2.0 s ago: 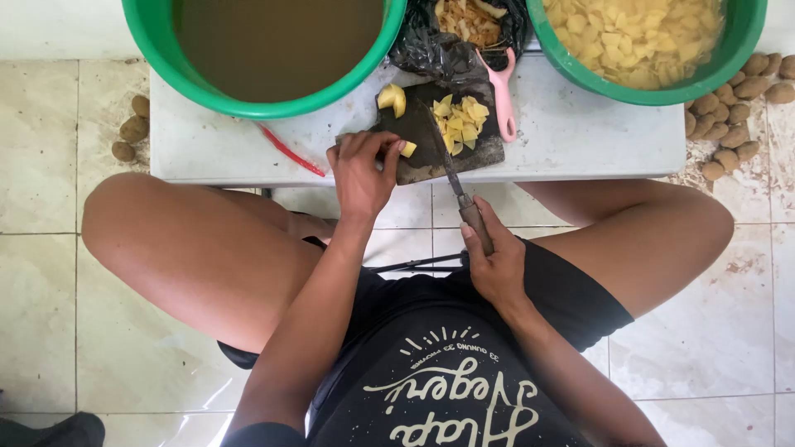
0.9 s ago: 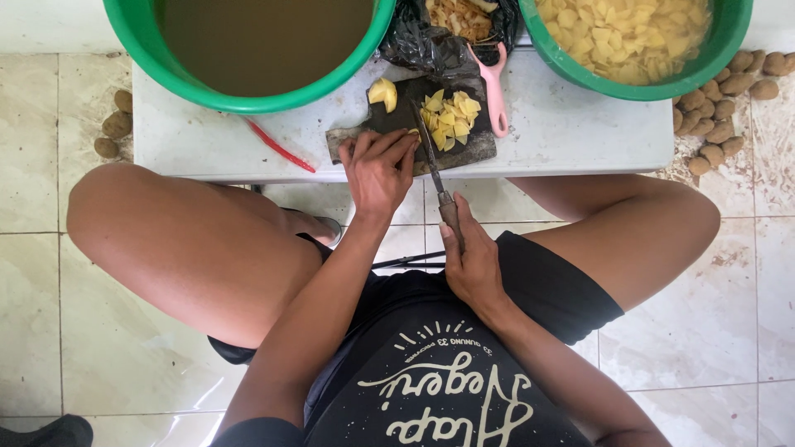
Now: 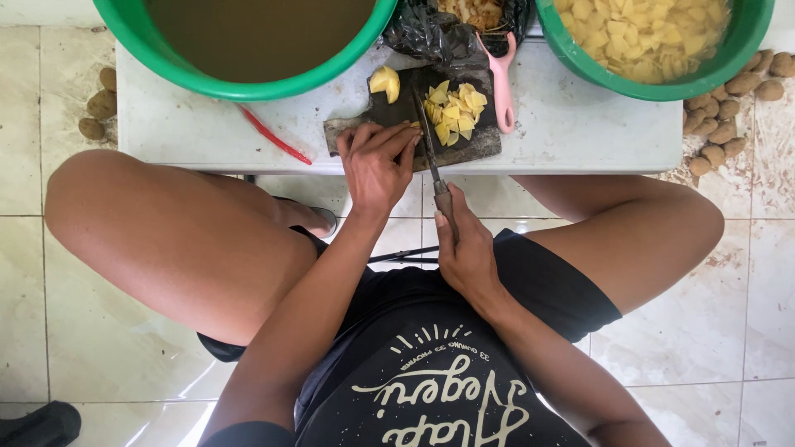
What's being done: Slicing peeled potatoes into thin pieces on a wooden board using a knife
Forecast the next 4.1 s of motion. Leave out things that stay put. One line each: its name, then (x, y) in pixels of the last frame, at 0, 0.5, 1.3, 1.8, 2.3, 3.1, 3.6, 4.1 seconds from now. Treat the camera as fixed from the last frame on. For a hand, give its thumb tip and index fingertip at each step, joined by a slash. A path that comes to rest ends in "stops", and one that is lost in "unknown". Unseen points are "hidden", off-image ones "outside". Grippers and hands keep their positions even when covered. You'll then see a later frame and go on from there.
kitchen knife: (436, 176) (436, 181) (449, 198) (448, 201) (439, 187) (458, 205) (449, 207) (433, 183)
right hand: (439, 216)/(449, 184) (439, 224)/(450, 190) (460, 247)/(467, 212) (460, 252)/(467, 217) (446, 232)/(455, 199) (470, 258)/(477, 224) (458, 256)/(465, 221) (437, 226)/(448, 193)

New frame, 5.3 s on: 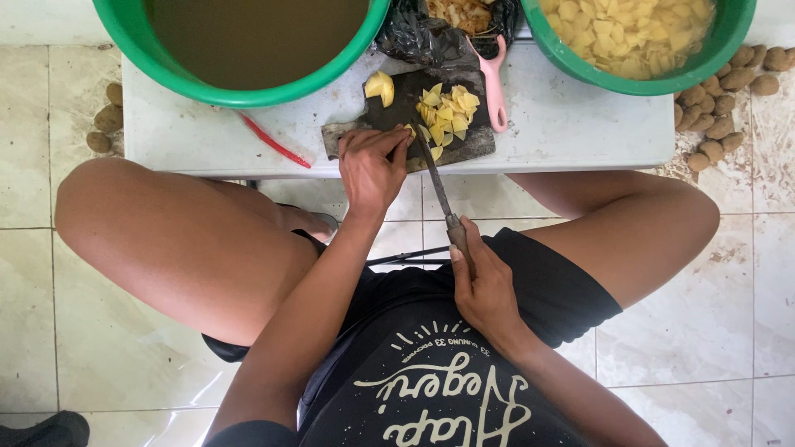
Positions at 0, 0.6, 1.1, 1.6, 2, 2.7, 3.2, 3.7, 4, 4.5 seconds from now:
kitchen knife: (445, 204) (430, 187) (441, 198) (443, 197) (434, 203) (436, 203) (445, 196) (440, 203) (436, 203) (434, 196)
right hand: (453, 251)/(460, 217) (434, 230)/(444, 197) (448, 239)/(457, 208) (451, 242)/(460, 210) (437, 246)/(448, 212) (439, 243)/(447, 211) (451, 237)/(460, 207) (446, 246)/(455, 214) (439, 245)/(448, 212) (440, 238)/(449, 206)

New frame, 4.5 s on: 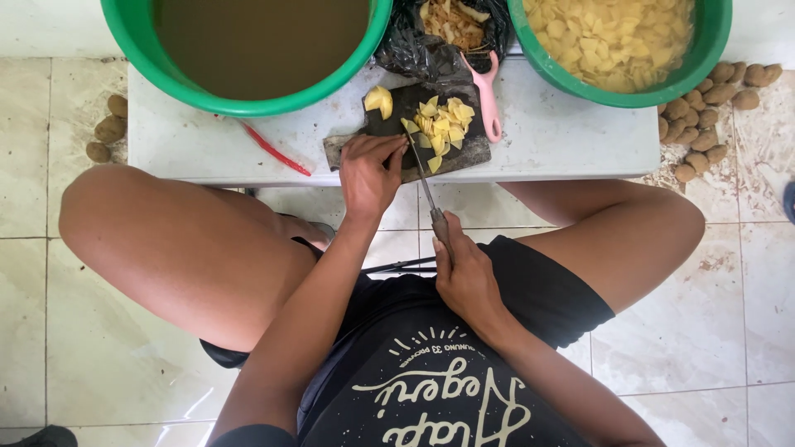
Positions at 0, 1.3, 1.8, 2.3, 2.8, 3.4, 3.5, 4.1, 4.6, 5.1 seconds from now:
right hand: (436, 242)/(445, 211) (447, 259)/(454, 226) (437, 252)/(445, 218) (440, 251)/(447, 219) (449, 248)/(456, 217) (438, 246)/(445, 214) (434, 236)/(438, 204) (446, 252)/(453, 221) stops

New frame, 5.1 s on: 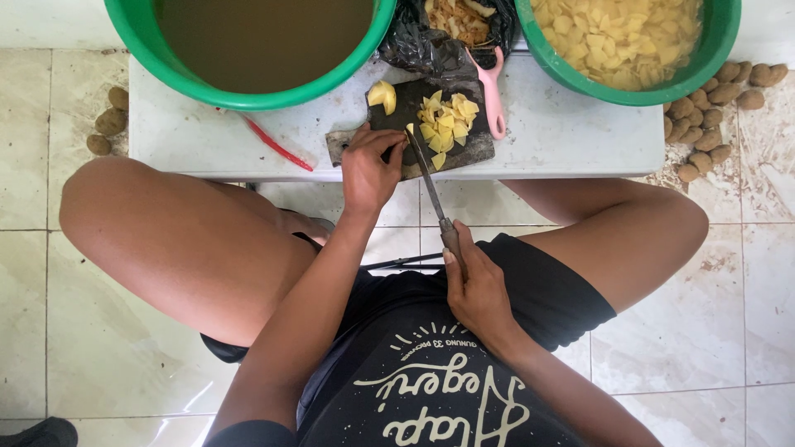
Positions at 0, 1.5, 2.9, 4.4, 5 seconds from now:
kitchen knife: (439, 210) (478, 190) (438, 201) (437, 213) (431, 210)
left hand: (404, 141)/(406, 136) (477, 184)/(476, 168) (402, 141)/(405, 138) stops
right hand: (447, 253)/(454, 220) (493, 234)/(496, 199) (445, 243)/(451, 206) (442, 255)/(447, 220) (435, 255)/(440, 218)

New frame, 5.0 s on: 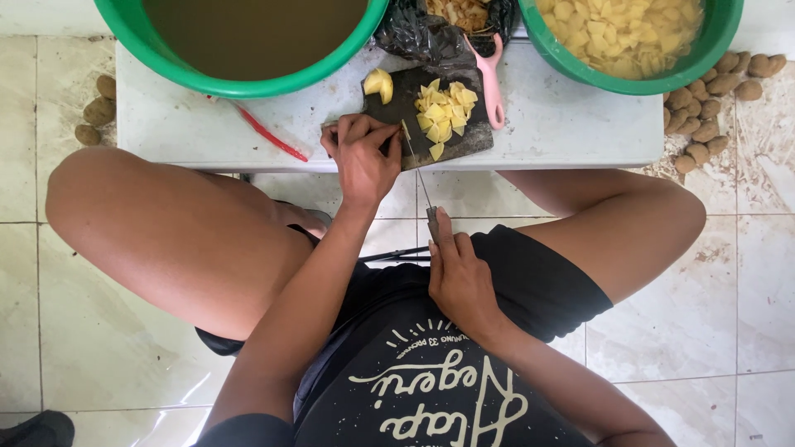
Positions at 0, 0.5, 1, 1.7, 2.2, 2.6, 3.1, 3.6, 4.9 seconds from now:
kitchen knife: (429, 201) (427, 198) (437, 204) (432, 202) (437, 206) (441, 210) (431, 201) (448, 211) (501, 179)
left hand: (395, 134)/(399, 130) (396, 132)/(396, 130) (397, 133)/(398, 131) (396, 133)/(397, 130) (400, 133)/(397, 132) (399, 133)/(398, 132) (397, 131)/(396, 132) (402, 131)/(400, 132) (435, 139)/(423, 104)
right hand: (432, 246)/(438, 210) (432, 242)/(436, 204) (443, 248)/(446, 213) (438, 247)/(442, 211) (443, 250)/(445, 212) (448, 257)/(449, 221) (440, 244)/(440, 208) (455, 257)/(457, 223) (517, 233)/(525, 200)

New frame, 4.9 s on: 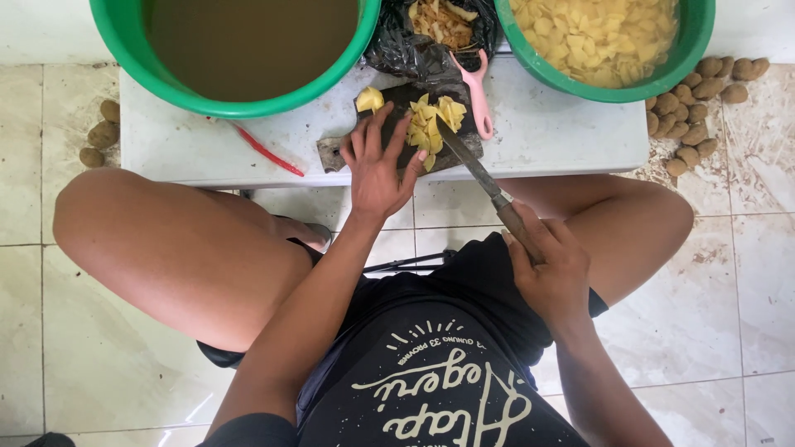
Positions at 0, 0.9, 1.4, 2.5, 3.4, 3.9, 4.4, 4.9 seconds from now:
kitchen knife: (488, 185) (456, 170) (451, 186) (468, 190) (450, 187) (433, 178) (436, 189) (436, 191)
peeled potato piece: (374, 101) (374, 101) (376, 102) (381, 118) (371, 123) (366, 139) (391, 145) (399, 136)
left hand: (424, 149)/(411, 117) (376, 142)/(363, 110) (384, 109)/(375, 97) (380, 134)/(372, 106) (379, 120)/(374, 110) (374, 145)/(367, 128) (392, 152)/(390, 133) (396, 141)/(400, 132)
right hand: (506, 236)/(512, 204) (476, 199)/(477, 173) (477, 224)/(482, 195) (492, 226)/(494, 201) (472, 225)/(477, 198) (454, 214)/(458, 184) (452, 231)/(457, 201) (445, 236)/(455, 200)

